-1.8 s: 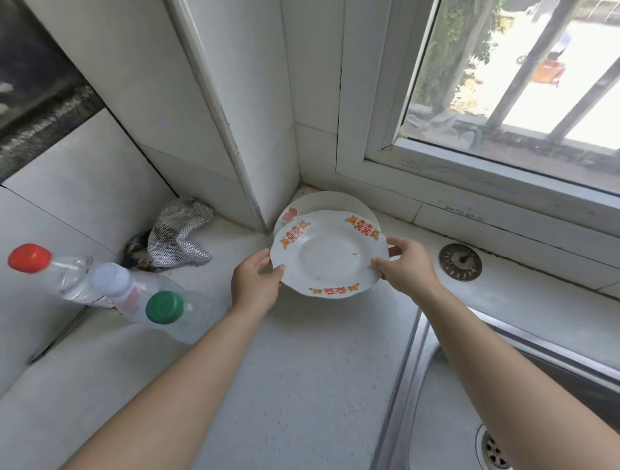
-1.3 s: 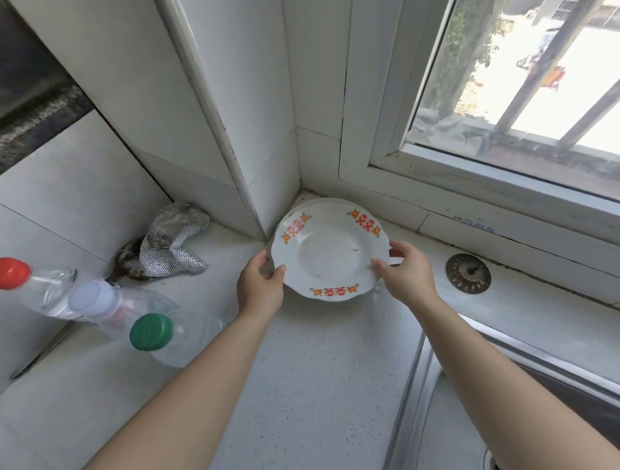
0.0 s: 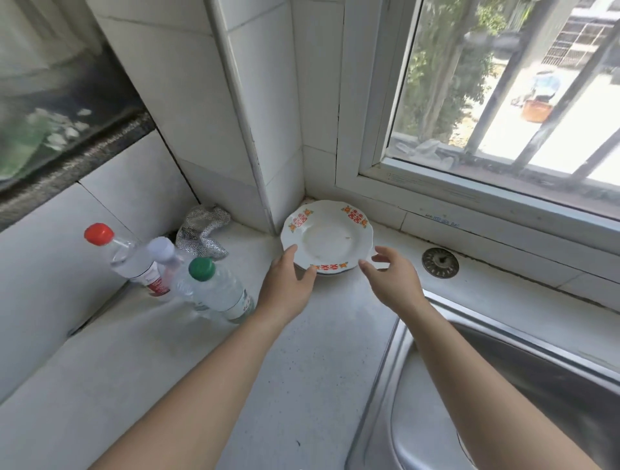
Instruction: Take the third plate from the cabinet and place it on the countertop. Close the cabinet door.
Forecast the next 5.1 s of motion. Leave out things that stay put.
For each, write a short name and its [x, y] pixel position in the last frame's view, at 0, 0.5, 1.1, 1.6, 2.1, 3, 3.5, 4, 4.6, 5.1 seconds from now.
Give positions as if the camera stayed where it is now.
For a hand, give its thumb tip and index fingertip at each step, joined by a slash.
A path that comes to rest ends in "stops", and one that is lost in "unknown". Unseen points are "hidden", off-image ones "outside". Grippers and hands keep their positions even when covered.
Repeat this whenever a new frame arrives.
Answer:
left hand: [314, 264]/[295, 242] [242, 346]/[238, 314] outside unknown
right hand: [361, 256]/[376, 242] [295, 334]/[307, 305] outside unknown

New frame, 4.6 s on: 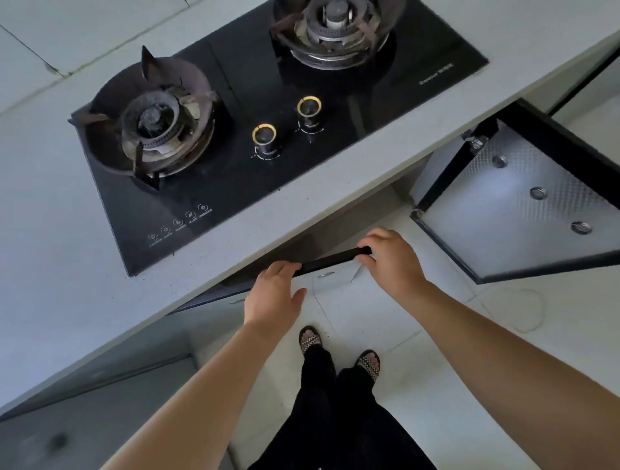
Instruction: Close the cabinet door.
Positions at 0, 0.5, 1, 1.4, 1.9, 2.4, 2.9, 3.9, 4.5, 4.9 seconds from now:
gray cabinet door with black frame: [295, 283] [273, 265] hidden hidden hidden hidden hidden [269, 285] stops
gray cabinet door with black frame: [518, 204] [518, 204] [518, 204] [518, 204] [528, 213] [515, 217] [523, 225] [495, 219] [450, 192] [425, 209]
left hand: [302, 282]/[297, 258] [346, 235]/[349, 213] [483, 211]/[491, 190] [586, 212]/[589, 200] outside outside outside/[617, 167] outside/[598, 169] [526, 226]/[510, 210] [443, 240]/[426, 215]
right hand: [357, 252]/[361, 242] [395, 218]/[405, 205] [563, 265]/[582, 255] outside outside outside outside outside [564, 197]/[538, 191] [502, 204]/[471, 173]

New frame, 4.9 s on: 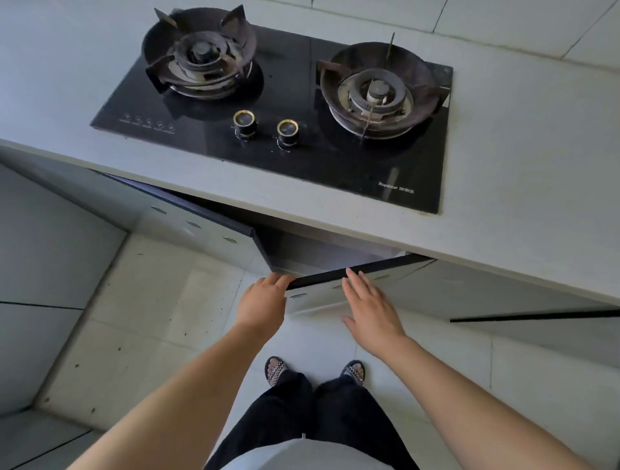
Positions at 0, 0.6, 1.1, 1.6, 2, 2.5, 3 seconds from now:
gray cabinet door with black frame: [344, 284] [327, 285] [320, 273] [324, 267] [323, 261] [327, 262] [325, 298]
left hand: [281, 291]/[293, 267] [279, 304]/[274, 266] [283, 294]/[273, 250] [273, 277]/[274, 233] [256, 267]/[273, 228] [255, 265]/[270, 228] [256, 300]/[267, 259]
right hand: [341, 309]/[346, 270] [341, 297]/[343, 256] [339, 284]/[342, 243] [325, 281]/[334, 242] [313, 277]/[337, 240] [314, 269]/[341, 236] [317, 331]/[350, 289]

